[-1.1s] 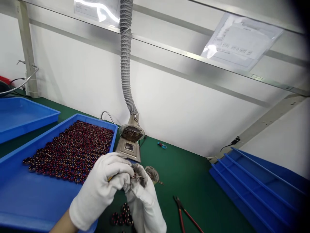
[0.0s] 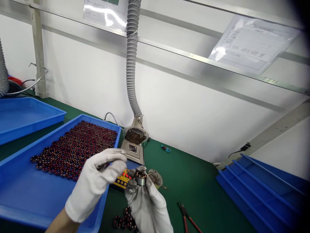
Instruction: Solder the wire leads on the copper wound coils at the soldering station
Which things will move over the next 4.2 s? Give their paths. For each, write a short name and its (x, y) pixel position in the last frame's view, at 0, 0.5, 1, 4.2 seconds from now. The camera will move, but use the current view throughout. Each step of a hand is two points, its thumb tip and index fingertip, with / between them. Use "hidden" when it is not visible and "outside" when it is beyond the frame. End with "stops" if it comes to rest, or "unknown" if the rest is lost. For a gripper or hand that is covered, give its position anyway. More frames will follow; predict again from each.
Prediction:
copper wound ring coil: (141, 178) (140, 182) (139, 186) (138, 140)
left hand: (123, 170)/(128, 160) (135, 181)/(140, 184) (132, 183)/(137, 184) unknown
right hand: (147, 182)/(140, 172) (145, 186)/(136, 171) (142, 180)/(136, 173) (132, 141)/(134, 141)

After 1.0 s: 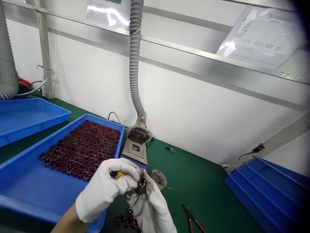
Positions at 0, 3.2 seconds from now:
copper wound ring coil: (141, 185) (141, 139)
right hand: (145, 180)/(139, 172) (135, 140)/(137, 140)

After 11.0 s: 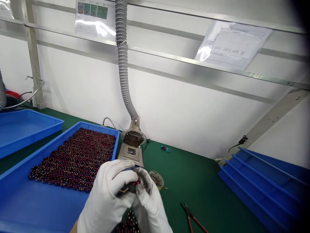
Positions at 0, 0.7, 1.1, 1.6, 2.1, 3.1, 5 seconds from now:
left hand: (126, 185)/(136, 176) (132, 187)/(137, 177) (130, 185)/(137, 179) (135, 194)/(141, 182) (131, 185)/(138, 182) (118, 177)/(123, 177) (120, 176)/(117, 163)
right hand: (141, 184)/(137, 170) (133, 191)/(137, 183) (154, 182)/(152, 175) (139, 184)/(137, 173) (135, 174)/(131, 174) (138, 188)/(133, 177) (129, 189)/(134, 195)

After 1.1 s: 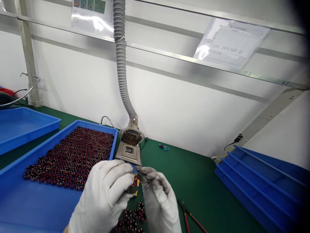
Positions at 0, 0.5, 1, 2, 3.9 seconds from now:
left hand: (127, 184)/(134, 178) (131, 193)/(138, 181) (128, 184)/(134, 181) (115, 176)/(119, 176) (116, 175)/(113, 162)
right hand: (151, 181)/(149, 174) (135, 183)/(134, 171) (132, 172)/(128, 173) (135, 187)/(130, 176) (126, 188)/(131, 193)

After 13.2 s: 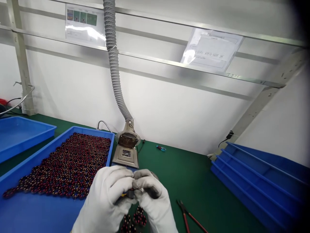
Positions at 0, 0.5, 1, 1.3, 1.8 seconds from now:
copper wound ring coil: (131, 193) (130, 181) (126, 183) (123, 185) (124, 185)
left hand: (129, 190)/(134, 182) (121, 182)/(128, 173) (109, 174)/(114, 170) (115, 178)/(120, 182) (115, 184)/(121, 185)
right hand: (133, 190)/(135, 190) (129, 180)/(129, 171) (131, 185)/(126, 173) (130, 189)/(123, 175) (128, 178)/(123, 174)

